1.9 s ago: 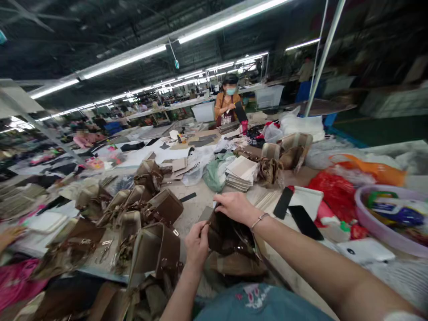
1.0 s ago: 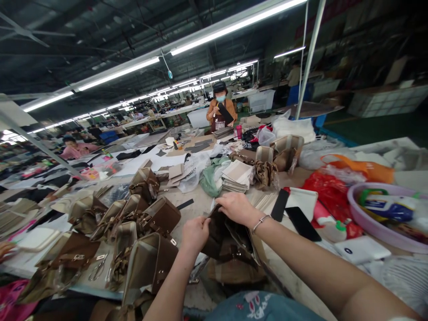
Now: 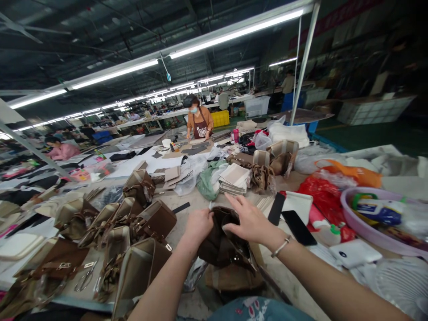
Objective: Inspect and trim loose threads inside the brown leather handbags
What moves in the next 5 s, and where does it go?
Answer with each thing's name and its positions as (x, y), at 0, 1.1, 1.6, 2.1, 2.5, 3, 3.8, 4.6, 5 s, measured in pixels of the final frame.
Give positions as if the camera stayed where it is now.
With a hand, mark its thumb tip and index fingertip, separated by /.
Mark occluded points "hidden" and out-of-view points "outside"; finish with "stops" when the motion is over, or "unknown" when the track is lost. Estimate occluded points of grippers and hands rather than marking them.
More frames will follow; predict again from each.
brown leather handbag: (223, 241) (225, 238) (213, 241) (222, 250) (222, 249) (221, 246) stops
left hand: (212, 213)/(209, 218) (207, 209)/(205, 217) (188, 221)/(186, 231) (193, 243)/(190, 259) (214, 243)/(210, 228) (211, 220)/(211, 225) (212, 227)/(211, 231) (207, 217)/(206, 219) (209, 215)/(208, 217)
right hand: (226, 227)/(226, 195) (256, 244)/(248, 212) (236, 213)/(234, 214) (240, 213)/(237, 214) (232, 219)/(231, 217) (231, 216)/(230, 217) (231, 221)/(226, 221) (225, 216)/(222, 214) (226, 216)/(224, 214)

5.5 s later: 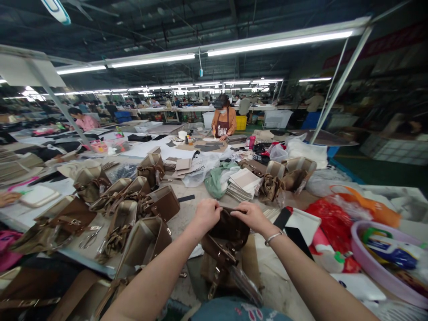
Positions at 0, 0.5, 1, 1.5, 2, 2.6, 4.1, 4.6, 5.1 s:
left hand: (221, 209)/(219, 211) (221, 210)/(219, 213) (216, 222)/(215, 215) (214, 208)/(213, 211) (215, 205)/(213, 209) (214, 206)/(213, 210) (217, 213)/(219, 206) (217, 211)/(219, 207) (214, 215)/(214, 206)
right hand: (232, 213)/(231, 212) (228, 214)/(228, 212) (228, 210)/(232, 213) (230, 211)/(235, 215) (229, 211)/(235, 215) (220, 209)/(225, 211) (228, 209)/(231, 212) (224, 217)/(225, 204) (222, 209)/(225, 210)

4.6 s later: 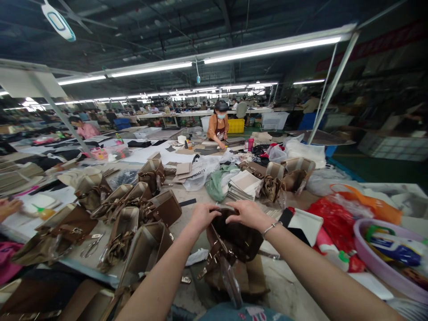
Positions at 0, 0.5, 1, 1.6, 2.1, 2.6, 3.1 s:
right hand: (226, 219)/(227, 207) (224, 211)/(227, 212) (224, 210)/(227, 212) (221, 211)/(222, 212) (222, 208)/(223, 210) (217, 211)/(219, 210) (221, 211)/(225, 212)

